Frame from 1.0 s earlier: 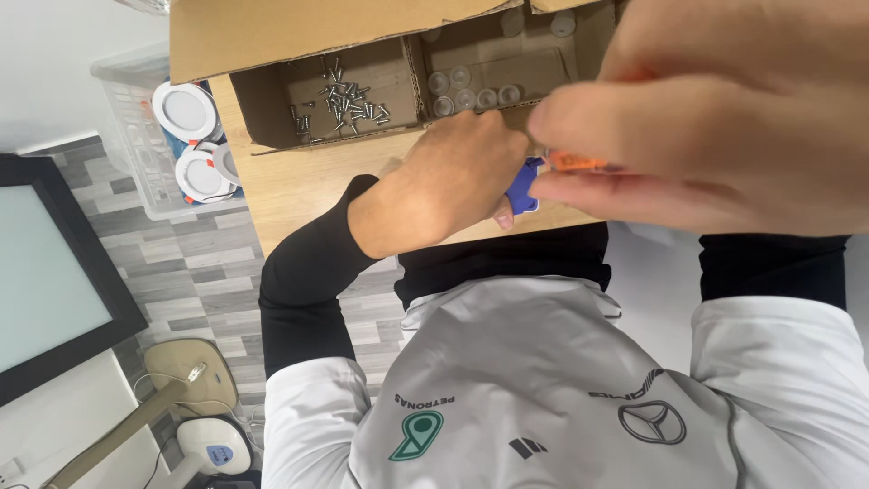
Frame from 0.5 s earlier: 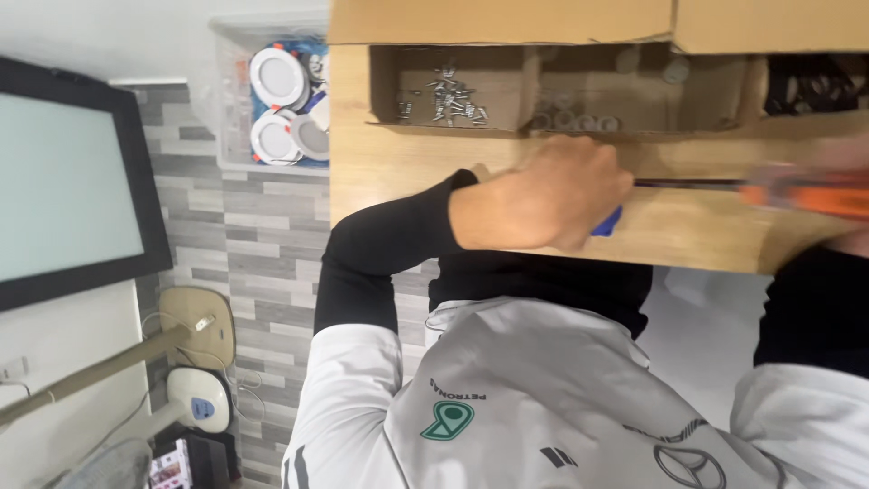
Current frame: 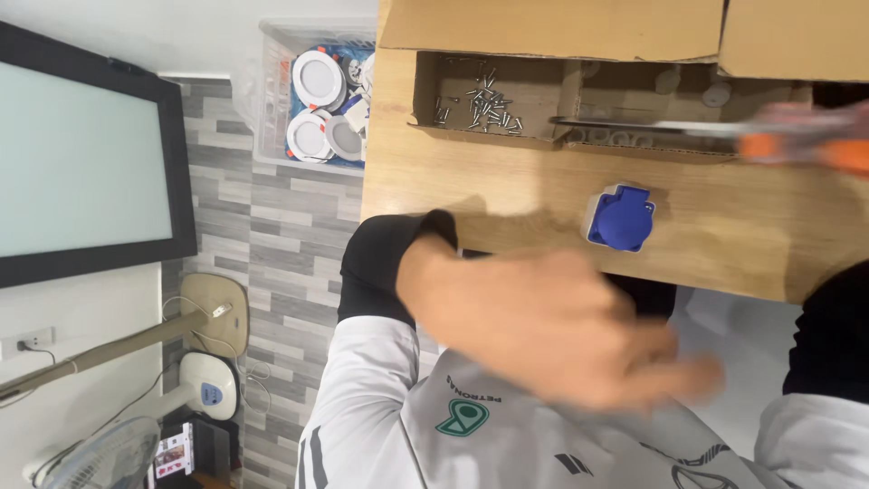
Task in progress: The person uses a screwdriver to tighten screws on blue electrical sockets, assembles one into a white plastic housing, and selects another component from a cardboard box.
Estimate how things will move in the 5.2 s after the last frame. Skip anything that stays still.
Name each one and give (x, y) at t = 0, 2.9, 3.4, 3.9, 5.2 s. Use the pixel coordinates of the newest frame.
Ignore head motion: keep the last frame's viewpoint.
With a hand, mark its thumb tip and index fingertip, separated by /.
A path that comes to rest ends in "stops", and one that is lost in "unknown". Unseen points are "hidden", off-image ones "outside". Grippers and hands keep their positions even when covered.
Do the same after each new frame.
small silver screw: hidden outside (760, 4) hidden hidden
left hand: (656, 349)/(694, 354) outside outside (674, 228)/(704, 114) (591, 227)/(584, 221)

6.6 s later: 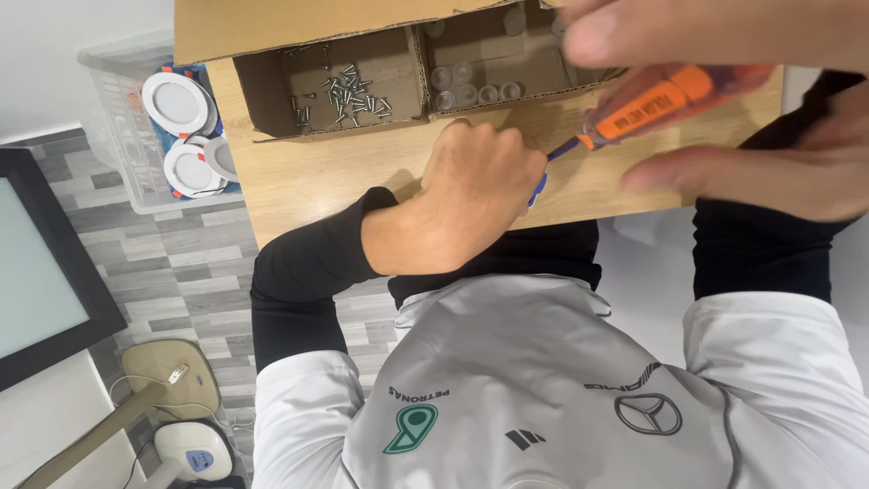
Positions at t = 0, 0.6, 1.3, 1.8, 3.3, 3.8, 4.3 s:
orange-handled screwdriver: (635, 111) (637, 111) (635, 123) (611, 97) (633, 133) (621, 133) (634, 137)
left hand: (488, 181)/(498, 202) (498, 188)/(498, 204) (501, 194)/(497, 202) (500, 190)/(498, 202) (492, 188)/(496, 204) (494, 192)/(497, 205) (500, 196)/(497, 203)
right hand: (626, 160)/(600, 60) (602, 169)/(641, 99) (616, 170)/(671, 113) (608, 198)/(559, 36) (613, 194)/(599, 123) (602, 215)/(625, 104) (604, 210)/(582, 92)

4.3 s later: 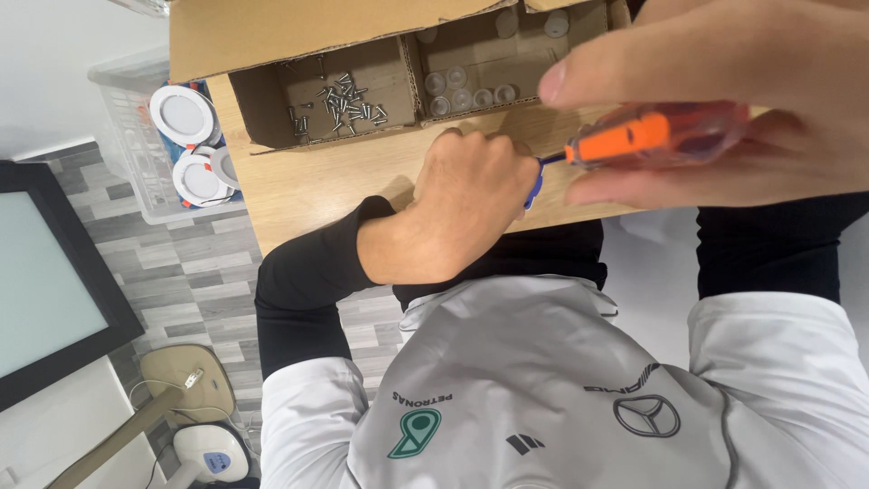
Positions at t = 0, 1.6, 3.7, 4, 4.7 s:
orange-handled screwdriver: (618, 140) hidden hidden hidden (481, 86)
blue socket in white housing: (535, 186) (534, 187) hidden hidden (505, 184)
left hand: (497, 198)/(493, 206) (503, 203)/(494, 203) (517, 183)/(513, 195) (526, 180)/(527, 188) (564, 434)/(568, 419)

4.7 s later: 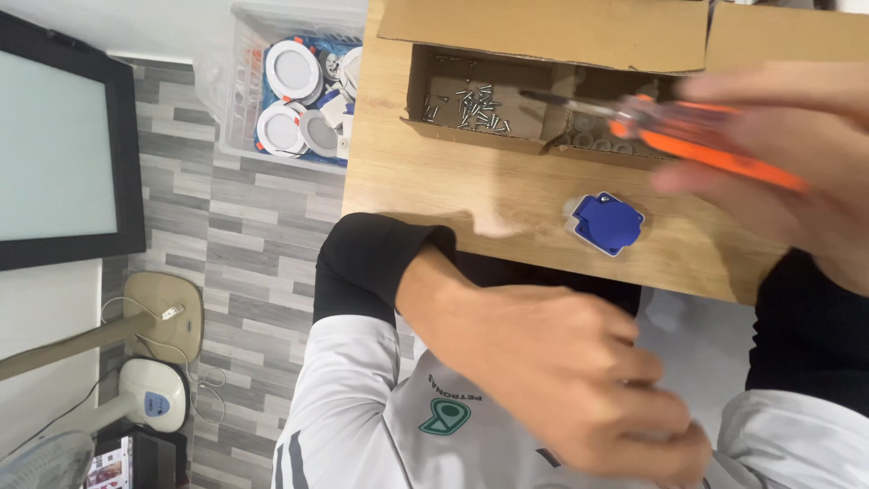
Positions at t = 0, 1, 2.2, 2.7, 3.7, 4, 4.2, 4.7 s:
orange-handled screwdriver: (659, 125) (586, 84) (758, 250) (747, 338) (785, 402) (809, 361) (828, 337) (812, 294)
blue socket in white housing: (606, 223) (606, 223) (606, 223) (606, 223) (606, 223) (606, 223) (596, 229) (587, 231)
small silver screw: hidden hidden (515, 201) (516, 285) (570, 342) (610, 307) (635, 289) (632, 254)
left hand: (682, 431)/(674, 424) (648, 441)/(681, 436) (505, 258)/(487, 233) (522, 293)/(522, 285) (570, 336)/(571, 329) (589, 294)/(597, 254) (600, 275)/(624, 240) (584, 259)/(614, 225)
right hand: (701, 131)/(654, 101) (570, 107)/(615, 84) (847, 307)/outside (847, 427)/(830, 338) outside outside outside outside

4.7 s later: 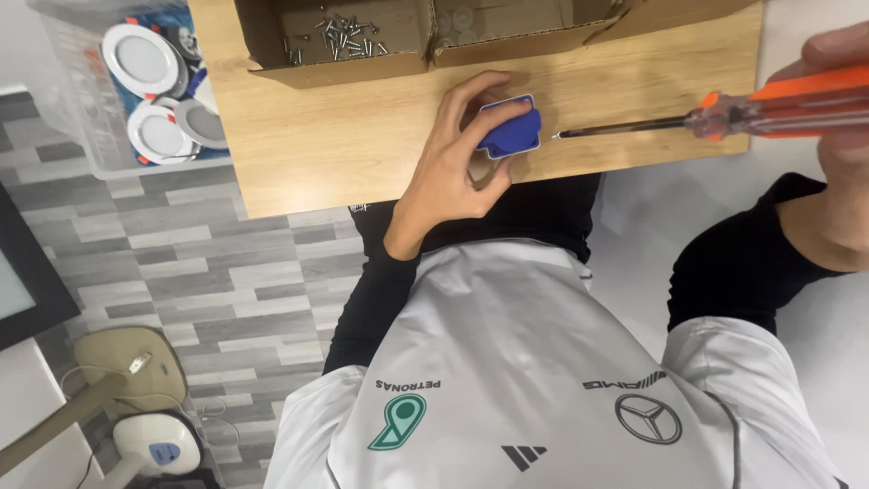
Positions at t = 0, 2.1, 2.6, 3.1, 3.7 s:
orange-handled screwdriver: (726, 115) hidden (684, 79) (678, 99) (672, 113)
small silver screw: (555, 136) hidden (580, 125) (564, 103) (565, 95)
left hand: (511, 157)/(527, 108) (533, 164)/(540, 107) (537, 160)/(543, 104) (538, 151)/(536, 97) (535, 153)/(534, 98)

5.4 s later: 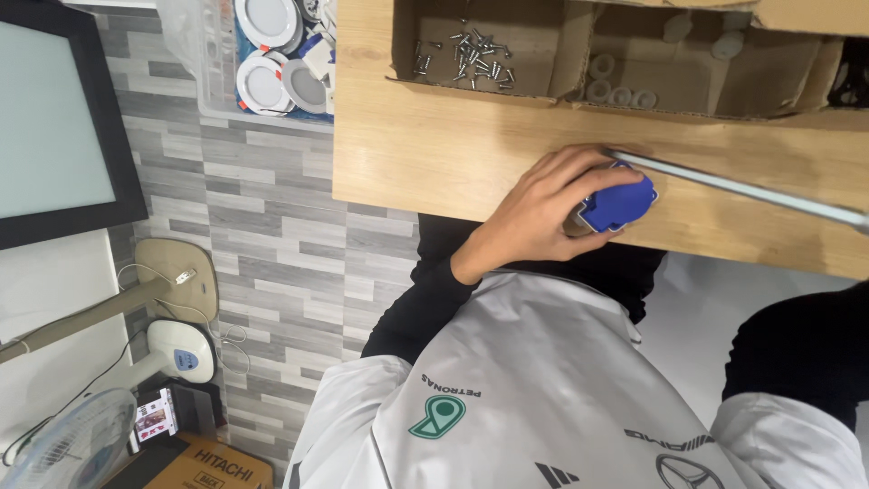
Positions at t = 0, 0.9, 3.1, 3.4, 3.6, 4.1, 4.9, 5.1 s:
orange-handled screwdriver: hidden (585, 38) hidden (818, 286) (804, 282) (775, 270) (763, 285) (762, 300)
blue socket in white housing: (616, 201) (600, 208) (603, 198) stops
small silver screw: hidden hidden (577, 200) (607, 249) (605, 227) (614, 216) (621, 213) (627, 210)
left hand: (625, 225)/(643, 172) (627, 242)/(632, 179) (578, 204)/(583, 195) (607, 248)/(609, 194) (607, 246)/(618, 189) (598, 233)/(620, 193) stops

